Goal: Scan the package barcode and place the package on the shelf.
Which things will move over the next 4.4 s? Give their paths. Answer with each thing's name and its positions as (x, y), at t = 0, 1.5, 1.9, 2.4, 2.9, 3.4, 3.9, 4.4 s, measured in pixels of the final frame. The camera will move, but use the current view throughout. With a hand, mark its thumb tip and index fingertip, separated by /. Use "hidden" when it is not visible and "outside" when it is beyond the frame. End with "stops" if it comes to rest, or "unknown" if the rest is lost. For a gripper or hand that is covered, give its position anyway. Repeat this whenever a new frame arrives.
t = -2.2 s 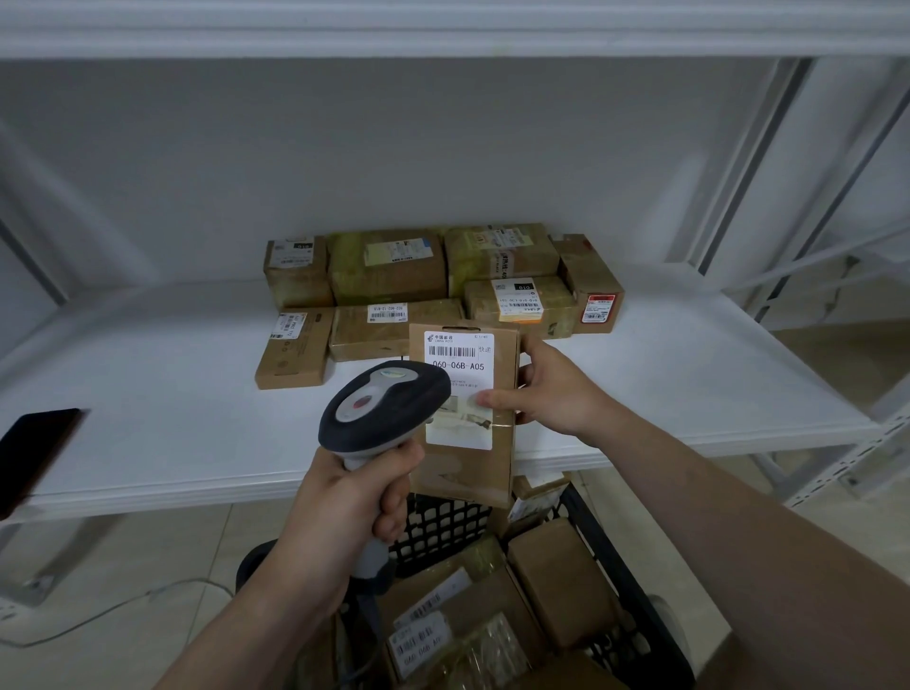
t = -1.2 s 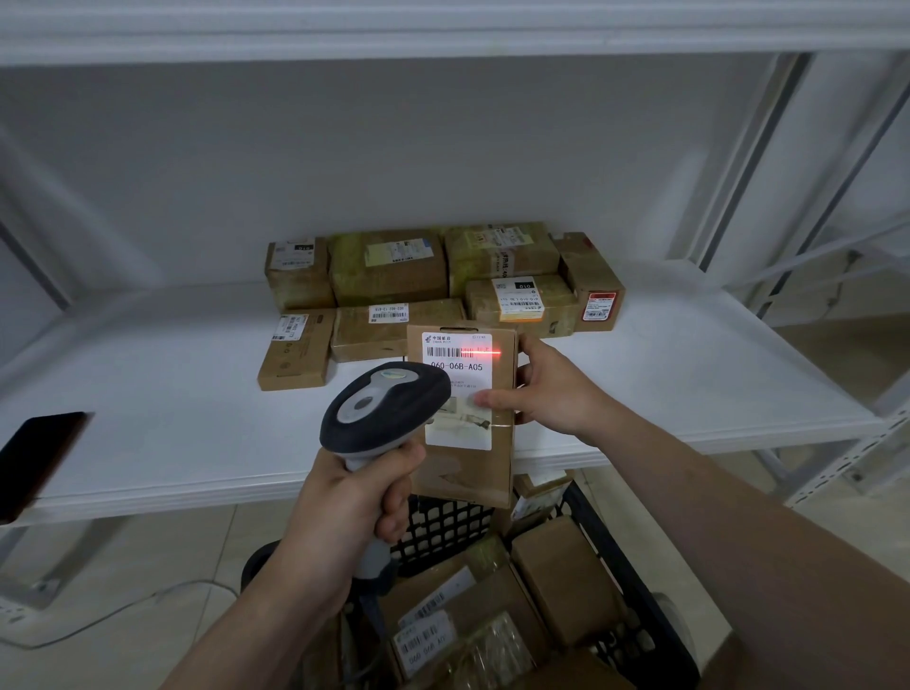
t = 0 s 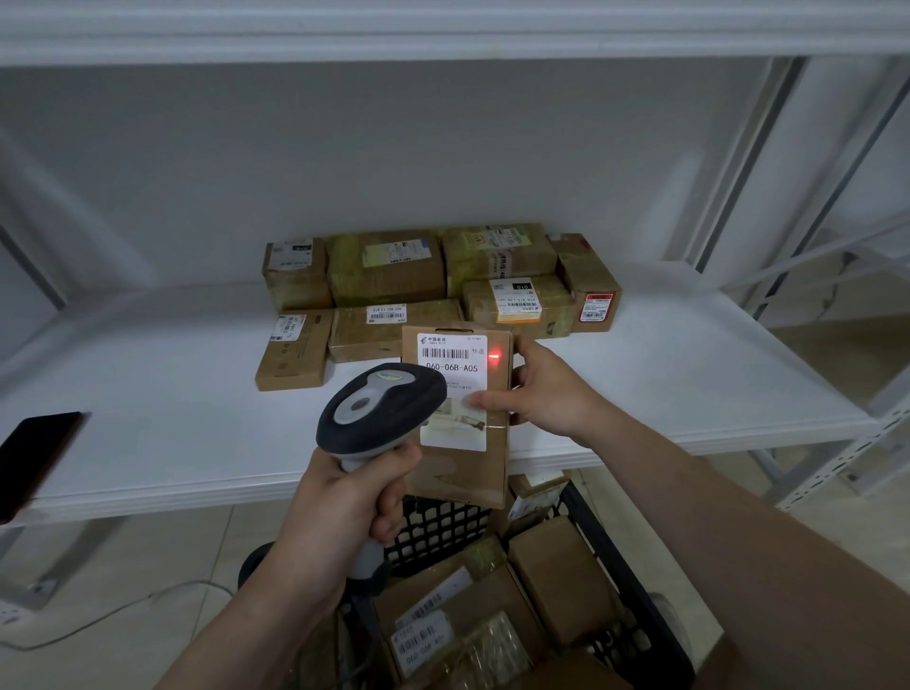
handheld barcode scanner: (377, 425) (337, 401) (346, 379) (349, 390) (342, 380) (333, 381) (390, 442) (463, 552)
flat cardboard box with large white label: (458, 414) (435, 340) (403, 311) (405, 315) (396, 307) stops
flat cardboard box with two labels: (569, 674) (569, 674) (569, 674) (569, 674) (569, 674) (569, 674) (569, 674) outside
left hand: (428, 446)/(411, 470) (394, 419)/(378, 441) (389, 401)/(384, 418) (396, 416)/(388, 421) (382, 405)/(381, 413) (378, 408)/(371, 424) (418, 473)/(391, 495) (485, 615)/(439, 598)
right hand: (468, 404)/(487, 352) (483, 347)/(486, 347) (449, 313)/(457, 311) (458, 322)/(458, 318) (444, 312)/(450, 310) (456, 329)/(453, 314) (496, 494)/(494, 491) outside/(503, 681)

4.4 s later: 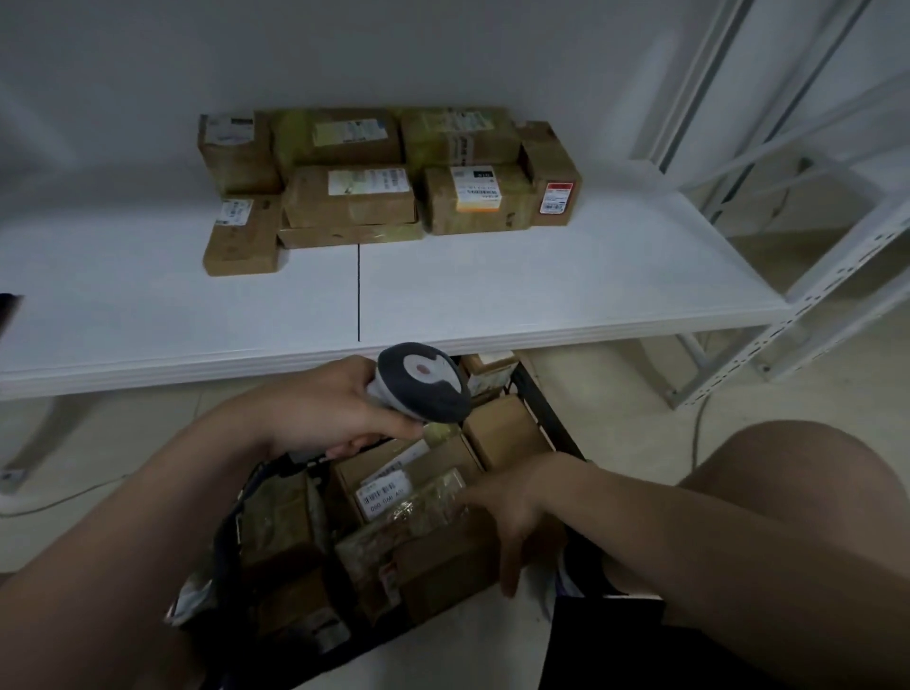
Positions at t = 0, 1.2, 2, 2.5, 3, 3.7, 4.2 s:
handheld barcode scanner: (412, 390) (379, 362) (367, 308) (383, 305) (373, 313) (339, 282) (356, 279)
flat cardboard box with two labels: (448, 563) (446, 509) (501, 341) (498, 348) (470, 358) (444, 261) (441, 256)
left hand: (429, 433)/(391, 430) (396, 399)/(378, 398) (390, 341)/(382, 343) (410, 336)/(379, 363) (403, 335)/(366, 367) (382, 308)/(361, 333) (394, 305)/(377, 333)
right hand: (505, 586)/(452, 512) (496, 505)/(453, 459) (495, 334)/(479, 298) (481, 355)/(459, 327) (500, 384)/(486, 346) (468, 219)/(466, 221) (470, 214)/(469, 217)

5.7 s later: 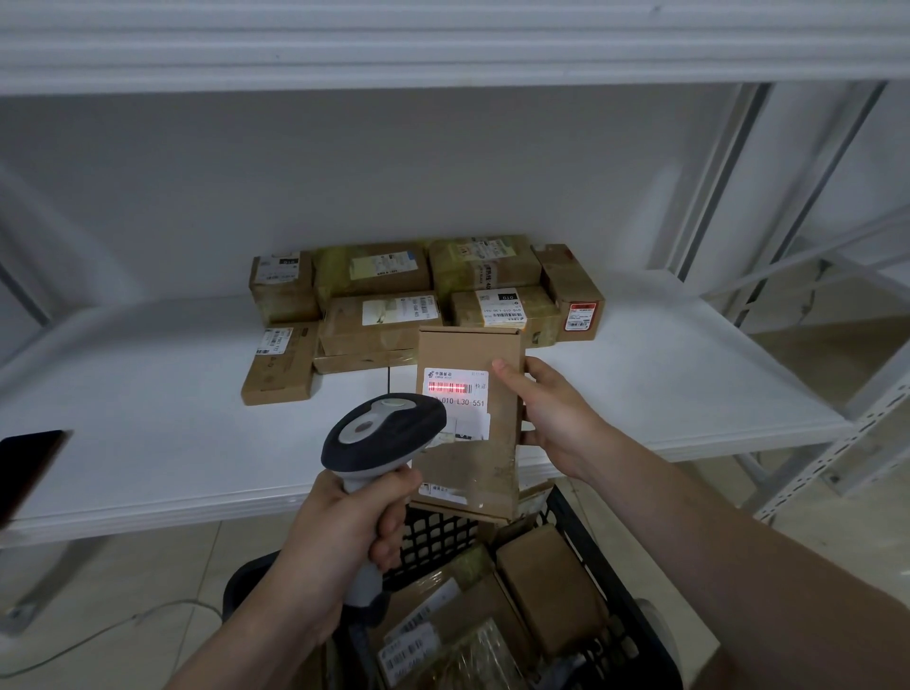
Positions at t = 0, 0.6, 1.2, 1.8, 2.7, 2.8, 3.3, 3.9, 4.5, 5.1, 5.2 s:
handheld barcode scanner: (381, 448) (380, 448) (381, 449) (380, 449) (378, 450) (377, 449) (370, 450) (364, 456) (363, 461) (373, 456) (373, 455)
flat cardboard box with two labels: (469, 423) (468, 424) (468, 423) (467, 423) (477, 422) (481, 421) (495, 405) (440, 414) (393, 398) (381, 383) (381, 383)
left hand: (418, 473)/(397, 517) (419, 474)/(399, 514) (418, 475)/(402, 513) (423, 471)/(397, 516) (418, 471)/(402, 514) (416, 470)/(399, 511) (411, 478)/(394, 512) (402, 479)/(381, 520) (399, 486)/(379, 520) (405, 478)/(391, 505) (406, 478)/(391, 506)
right hand: (496, 361)/(495, 361) (494, 361)/(493, 364) (494, 362)/(492, 364) (493, 361)/(492, 364) (507, 361)/(505, 367) (513, 363)/(508, 373) (519, 392)/(554, 380) (494, 462)/(493, 428) (443, 469)/(436, 432) (427, 444)/(426, 405) (429, 444)/(428, 404)

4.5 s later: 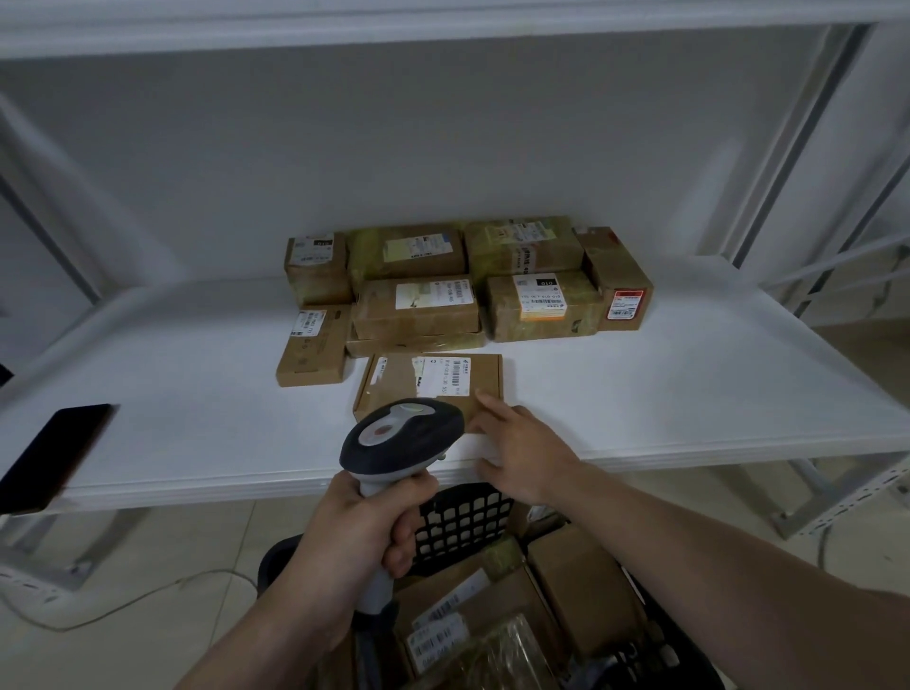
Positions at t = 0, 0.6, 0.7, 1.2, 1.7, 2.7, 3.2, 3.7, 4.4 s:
handheld barcode scanner: (398, 452) (408, 446) (408, 446) (392, 447) (394, 451) (406, 498) (391, 450) (372, 435) (399, 445)
flat cardboard box with two labels: (429, 387) (417, 370) (417, 370) (412, 369) (386, 374) stops
thin package wrapped in shiny tape: (495, 660) (495, 660) (495, 660) (495, 660) (495, 660) outside (469, 563) (498, 348) (515, 340)
left hand: (435, 479)/(414, 515) (441, 471)/(426, 499) (442, 471)/(426, 500) (428, 470)/(411, 503) (423, 480)/(401, 513) (427, 536)/(418, 524) (419, 487)/(403, 504) (418, 473)/(406, 485) (450, 483)/(421, 515)
right hand: (476, 460)/(469, 422) (461, 434)/(460, 393) (462, 433)/(461, 393) (450, 436)/(457, 387) (458, 445)/(467, 428) (508, 674)/(503, 663) (485, 504)/(498, 488) (551, 301)/(549, 306) (573, 308)/(574, 299)

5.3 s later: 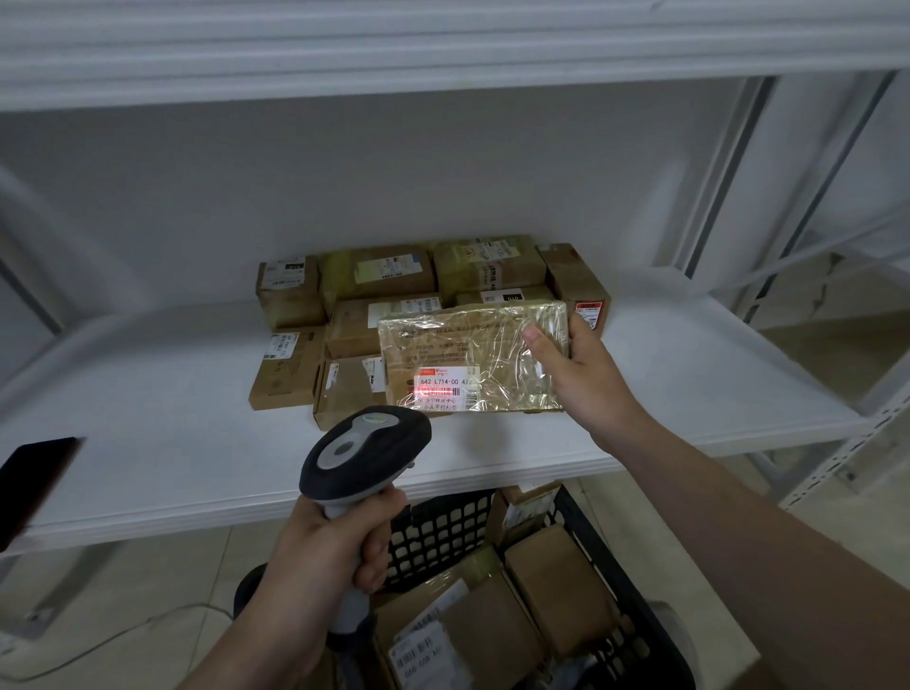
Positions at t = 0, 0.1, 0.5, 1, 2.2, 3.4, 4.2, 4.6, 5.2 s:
handheld barcode scanner: (363, 467) (363, 466) (363, 467) (362, 467) (363, 468) (361, 467) (363, 468) (361, 468) (344, 464)
thin package wrapped in shiny tape: (475, 359) (476, 358) (476, 359) (474, 359) (475, 360) (472, 361) (473, 360) (474, 360) (432, 379)
right hand: (528, 327)/(531, 324) (528, 326)/(531, 322) (529, 326)/(532, 324) (528, 328)/(530, 323) (528, 329)/(530, 322) (529, 331)/(531, 323) (529, 329)/(531, 323) (528, 328)/(531, 327) (486, 371)/(472, 375)

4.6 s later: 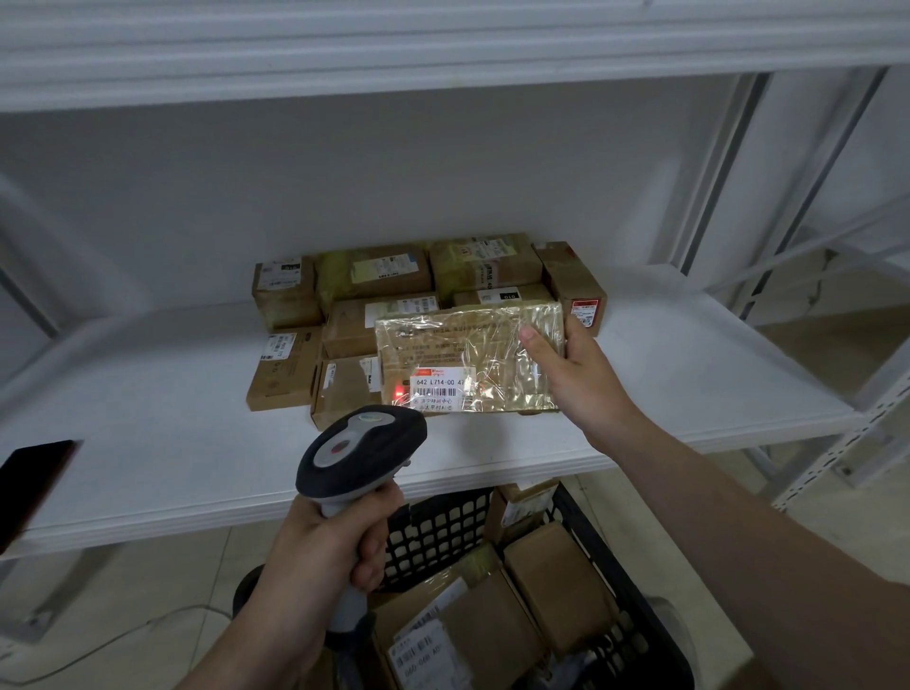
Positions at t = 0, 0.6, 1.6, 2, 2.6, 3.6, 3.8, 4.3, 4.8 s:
handheld barcode scanner: (358, 467) (341, 463) (338, 459) (339, 459) (334, 461) (333, 460) stops
thin package wrapped in shiny tape: (471, 359) (429, 379) (404, 371) (383, 363) (375, 371) (370, 373) (368, 372) (379, 373) (377, 372)
left hand: (413, 495)/(393, 520) (392, 492)/(379, 514) (382, 487)/(370, 513) (394, 490)/(374, 504) (378, 488)/(369, 510) (376, 484)/(354, 524) (389, 490)/(363, 506) (375, 480)/(365, 501) (375, 477)/(362, 503)
right hand: (524, 326)/(527, 325) (483, 370)/(469, 373) (459, 376)/(457, 373) (447, 374)/(443, 361) (437, 385)/(431, 370) (417, 392)/(426, 362) (403, 427)/(394, 416) (410, 449)/(384, 408) (403, 448)/(376, 406)

